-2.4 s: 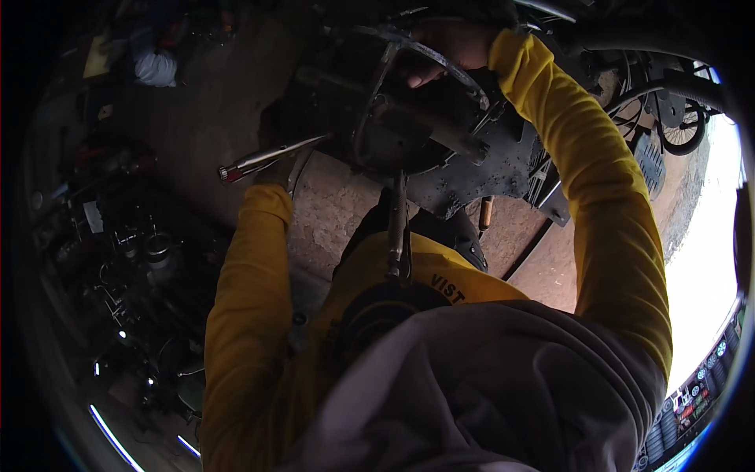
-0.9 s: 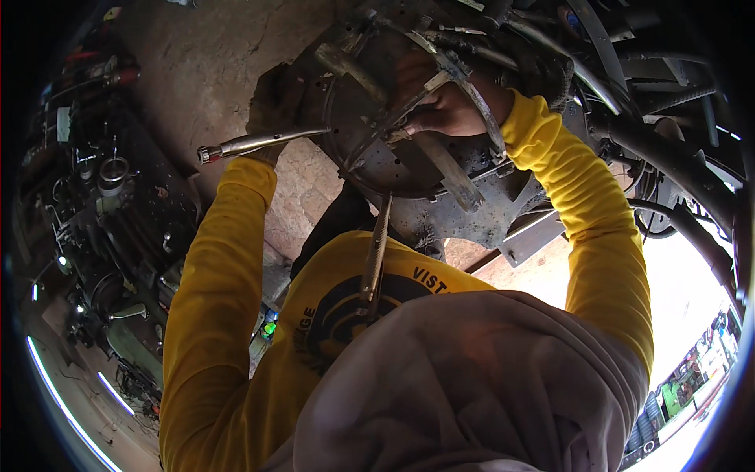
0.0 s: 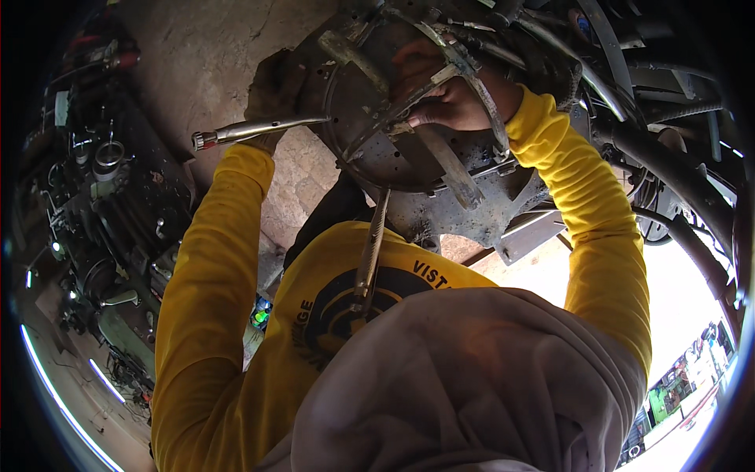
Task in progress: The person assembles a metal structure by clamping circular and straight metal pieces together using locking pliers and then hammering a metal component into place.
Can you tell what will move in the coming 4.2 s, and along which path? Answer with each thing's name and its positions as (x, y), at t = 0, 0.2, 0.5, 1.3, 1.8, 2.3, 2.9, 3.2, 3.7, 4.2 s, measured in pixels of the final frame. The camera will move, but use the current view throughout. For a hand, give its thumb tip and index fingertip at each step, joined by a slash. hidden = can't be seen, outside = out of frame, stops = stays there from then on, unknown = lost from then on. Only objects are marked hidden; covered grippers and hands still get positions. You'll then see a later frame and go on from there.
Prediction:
right hand: (410, 127)/(399, 101) (411, 127)/(402, 96) (410, 127)/(396, 104) (415, 122)/(397, 97) (416, 118)/(399, 100) (416, 123)/(400, 106) (414, 126)/(395, 104) (415, 124)/(393, 99) (414, 122)/(399, 105) (442, 103)/(434, 67)

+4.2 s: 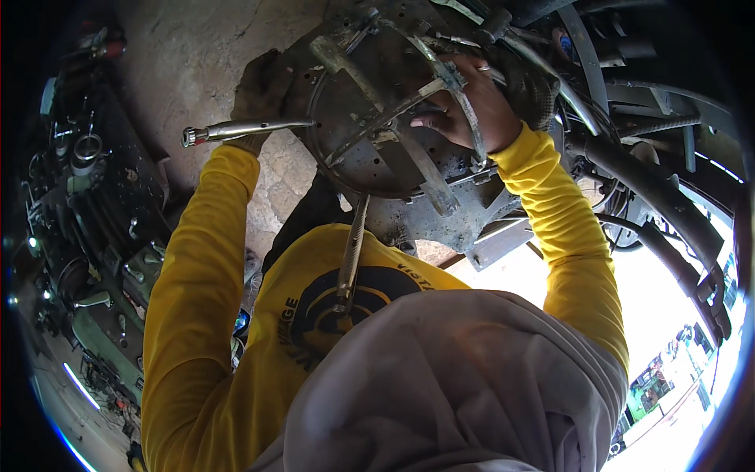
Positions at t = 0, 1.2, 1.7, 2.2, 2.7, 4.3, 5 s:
long-handled steel pliers: (474, 62) (474, 62) (474, 62) (474, 62) (474, 62) (439, 91) (460, 85)
right hand: (423, 113)/(418, 79) (569, 26)/(590, 23) (528, 56)/(546, 35) (565, 129)/(576, 110) (502, 91)/(513, 67) (486, 90)/(478, 64) (496, 58)/(494, 53)

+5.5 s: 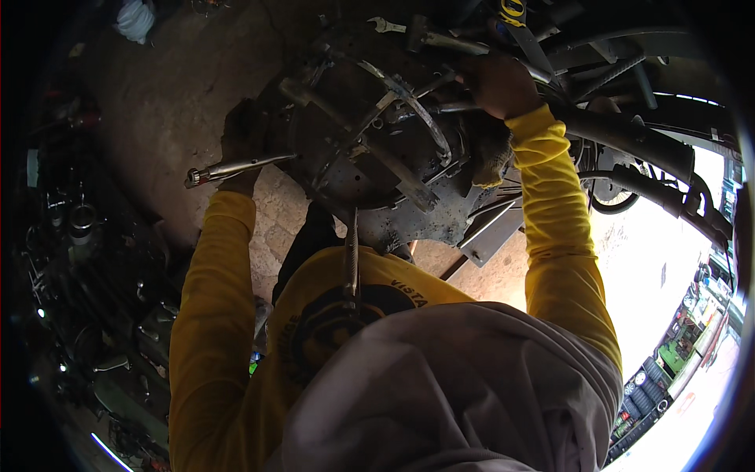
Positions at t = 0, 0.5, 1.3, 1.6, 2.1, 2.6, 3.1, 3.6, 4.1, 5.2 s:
metal-handled hammer: (472, 47) (472, 47) (472, 47) (472, 47) (472, 47) (472, 47) (472, 47) (472, 47) (494, 55) (483, 50)
right hand: (458, 79)/(459, 68) (451, 62)/(449, 59) (442, 53)/(438, 50) (446, 56)/(446, 56) (406, 82)/(401, 71) (362, 143)/(352, 134) (356, 137)/(346, 137) (361, 143)/(345, 129) (431, 55)/(432, 56) (424, 60)/(416, 47)

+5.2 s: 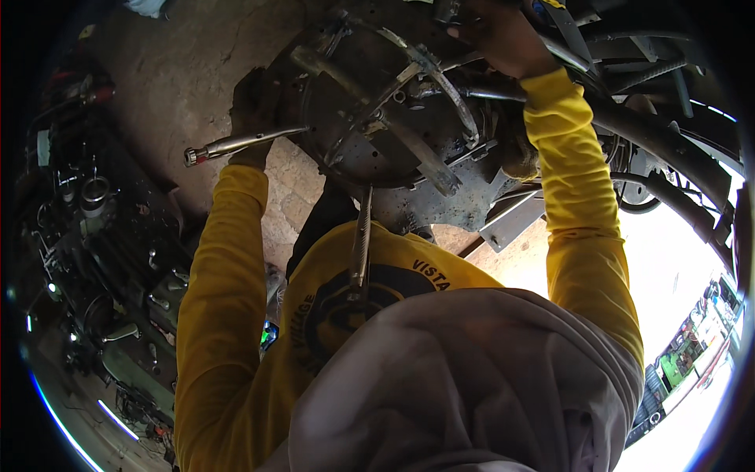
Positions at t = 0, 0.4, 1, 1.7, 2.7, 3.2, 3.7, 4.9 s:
open-ended steel wrench: outside outside outside outside outside outside outside (423, 6)
metal-handled hammer: (519, 26) (514, 28) (514, 28) (514, 28) (489, 47) (468, 47) stops
right hand: (452, 32)/(444, 17) (381, 105)/(367, 96) (389, 92)/(378, 74) (402, 105)/(403, 78) (446, 50)/(449, 31) (482, 15)/(481, 10) (503, 6)/(507, 2) (462, 5)/(450, 4)

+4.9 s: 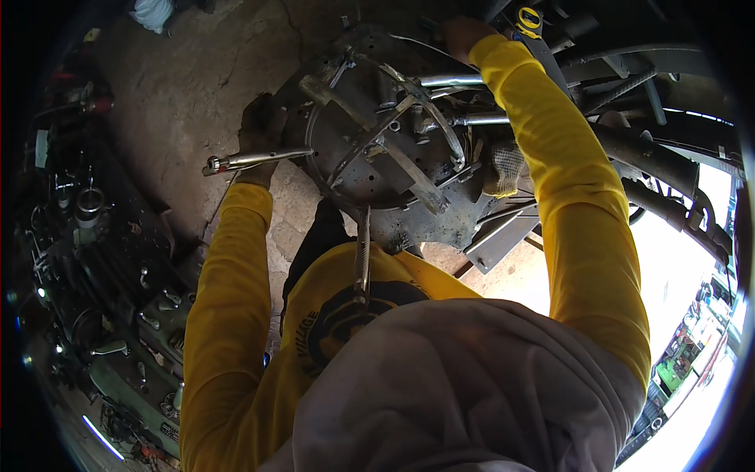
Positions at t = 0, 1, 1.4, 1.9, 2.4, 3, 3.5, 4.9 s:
right hand: (449, 40)/(438, 39) (435, 53)/(435, 49) (399, 120)/(387, 111) (369, 140)/(356, 132) (393, 132)/(381, 112) (397, 120)/(392, 98) (376, 148)/(366, 135) (376, 152)/(360, 131)

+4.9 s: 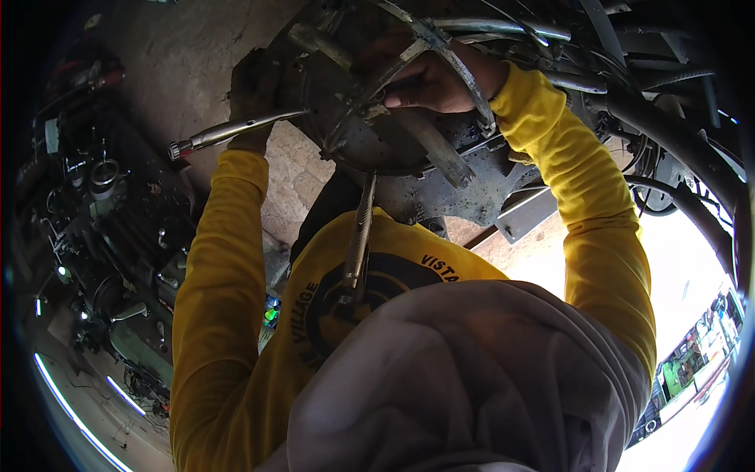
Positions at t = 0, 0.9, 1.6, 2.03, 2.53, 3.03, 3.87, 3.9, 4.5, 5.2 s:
open-ended steel wrench: hidden hidden (499, 10) outside (551, 25) (553, 24) (425, 42) (424, 42) (418, 43) (436, 41)
left hand: (289, 79)/(283, 59) (286, 80)/(279, 59) (285, 73)/(275, 54) (280, 61)/(264, 48) (296, 71)/(283, 55) (279, 74)/(271, 62) (273, 56)/(271, 54) (273, 57)/(271, 54) (264, 53)/(258, 55) (266, 52)/(261, 54)
right hand: (385, 109)/(364, 84) (384, 102)/(371, 91) (547, 37)/(553, 18) (494, 8)/outside (575, 78)/(570, 55) (559, 69)/(556, 56) (451, 14)/outside (448, 13)/outside (438, 22)/(434, 4) (460, 25)/(491, 15)

